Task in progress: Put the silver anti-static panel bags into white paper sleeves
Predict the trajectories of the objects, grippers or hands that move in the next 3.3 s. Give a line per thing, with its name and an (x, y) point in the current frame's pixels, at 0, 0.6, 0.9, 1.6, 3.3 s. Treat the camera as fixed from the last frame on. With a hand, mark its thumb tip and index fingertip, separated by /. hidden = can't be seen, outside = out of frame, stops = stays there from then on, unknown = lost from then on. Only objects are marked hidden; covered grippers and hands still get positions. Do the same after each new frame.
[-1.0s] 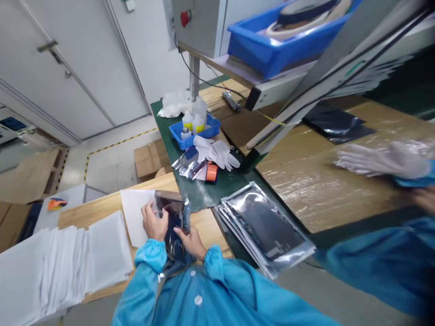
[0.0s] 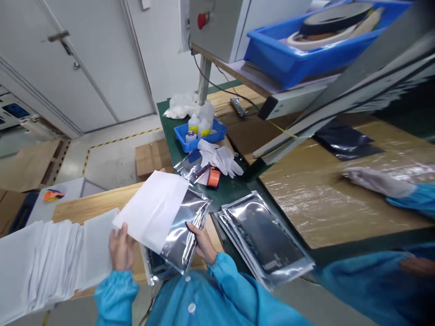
silver anti-static panel bag: (184, 230) (172, 249) (171, 247) (169, 245) (180, 218)
white paper sleeve: (154, 209) (137, 223) (138, 229) (126, 234) (139, 210)
left hand: (128, 220)/(126, 216) (150, 236)/(143, 228) (148, 250)/(143, 240) (153, 214)/(154, 207) (167, 210)/(172, 207)
right hand: (187, 222)/(187, 220) (173, 236)/(169, 239) (179, 233)/(176, 237) (169, 248)/(170, 250) (169, 235)/(174, 244)

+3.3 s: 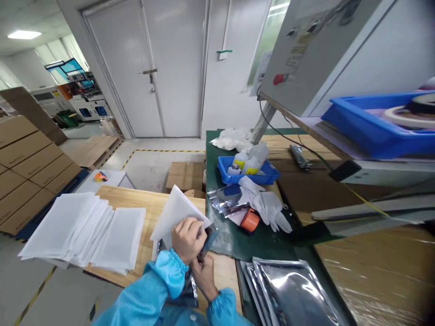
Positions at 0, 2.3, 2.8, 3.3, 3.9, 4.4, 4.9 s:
white paper sleeve: (177, 214) (212, 227) (218, 224) (209, 222) (170, 224) (123, 236) (125, 230)
left hand: (201, 226)/(207, 225) (165, 217)/(162, 217) (164, 221)/(169, 223) (183, 242)/(185, 239) (162, 245)/(162, 239) (126, 261)/(127, 261) (133, 271)/(130, 277)
right hand: (191, 252)/(192, 264) (208, 242)/(209, 239) (220, 238)/(221, 235) unknown

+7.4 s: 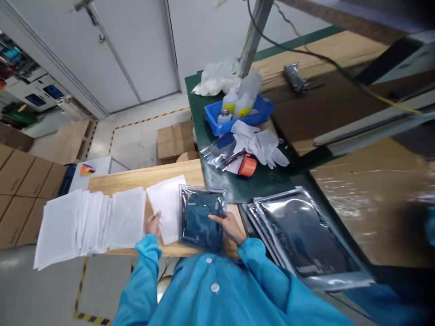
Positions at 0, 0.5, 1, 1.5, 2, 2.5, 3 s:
silver anti-static panel bag: (202, 218) (216, 227) (215, 236) (214, 244) (204, 228) (200, 217) (192, 216)
white paper sleeve: (167, 206) (167, 185) (176, 196) (171, 204) (174, 204) (171, 211) (157, 192)
left hand: (161, 209)/(160, 214) (176, 202)/(171, 204) (186, 207)/(185, 209) (180, 217)/(183, 213) (172, 233)/(171, 229) (194, 255)/(196, 251) (168, 186)/(169, 183)
right hand: (207, 216)/(208, 213) (226, 217)/(227, 216) unknown

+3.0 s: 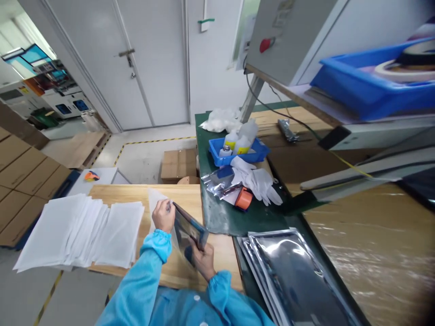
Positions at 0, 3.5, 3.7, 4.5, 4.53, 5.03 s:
white paper sleeve: (159, 206) (186, 206) (198, 200) (182, 224) (179, 225) (149, 261)
left hand: (171, 203)/(172, 200) (212, 221)/(213, 221) (193, 225)/(192, 220) (158, 228)/(160, 225) (157, 228)/(157, 225) (129, 248)/(131, 244)

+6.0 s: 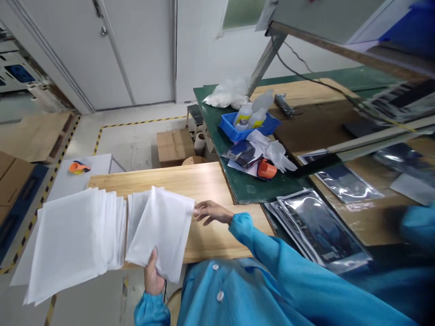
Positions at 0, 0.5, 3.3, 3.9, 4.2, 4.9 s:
white paper sleeve: (162, 232) (153, 226) (157, 218) stops
stack of silver anti-static bags: (318, 231) (318, 231) (345, 237) (246, 228) (226, 212) (260, 209)
silver anti-static panel bag: hidden hidden (352, 236) (248, 227) (228, 210) (261, 208)
left hand: (156, 248)/(157, 242) (145, 252)/(142, 252) (333, 224)/(315, 224) unknown
right hand: (190, 211)/(192, 212) (167, 215)/(169, 214) (362, 228)/(350, 225) (251, 217)/(251, 215) (235, 206)/(236, 203) (278, 202)/(280, 201)

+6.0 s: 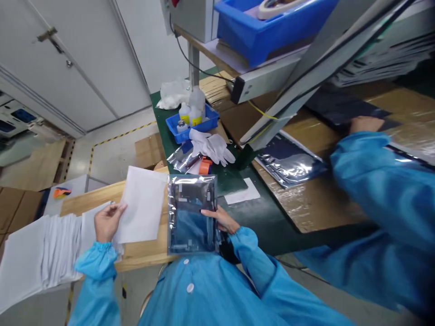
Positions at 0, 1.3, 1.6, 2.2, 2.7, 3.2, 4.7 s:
silver anti-static panel bag: (193, 215) (192, 240) (186, 243) (215, 253) (193, 254) (180, 231) hidden
white paper sleeve: (141, 205) (158, 204) (158, 204) (157, 202) (157, 204) (156, 204) (122, 208)
left hand: (126, 205)/(122, 206) (154, 239)/(160, 236) (171, 263)/(175, 262) (171, 228)/(164, 218) (163, 219)/(164, 220) (158, 230)/(162, 223) (147, 222)/(140, 220)
right hand: (201, 214)/(201, 208) (200, 228)/(202, 228) (200, 229)/(199, 230) (221, 232)/(224, 232) (197, 233)/(203, 236) (186, 214)/(190, 214) unknown

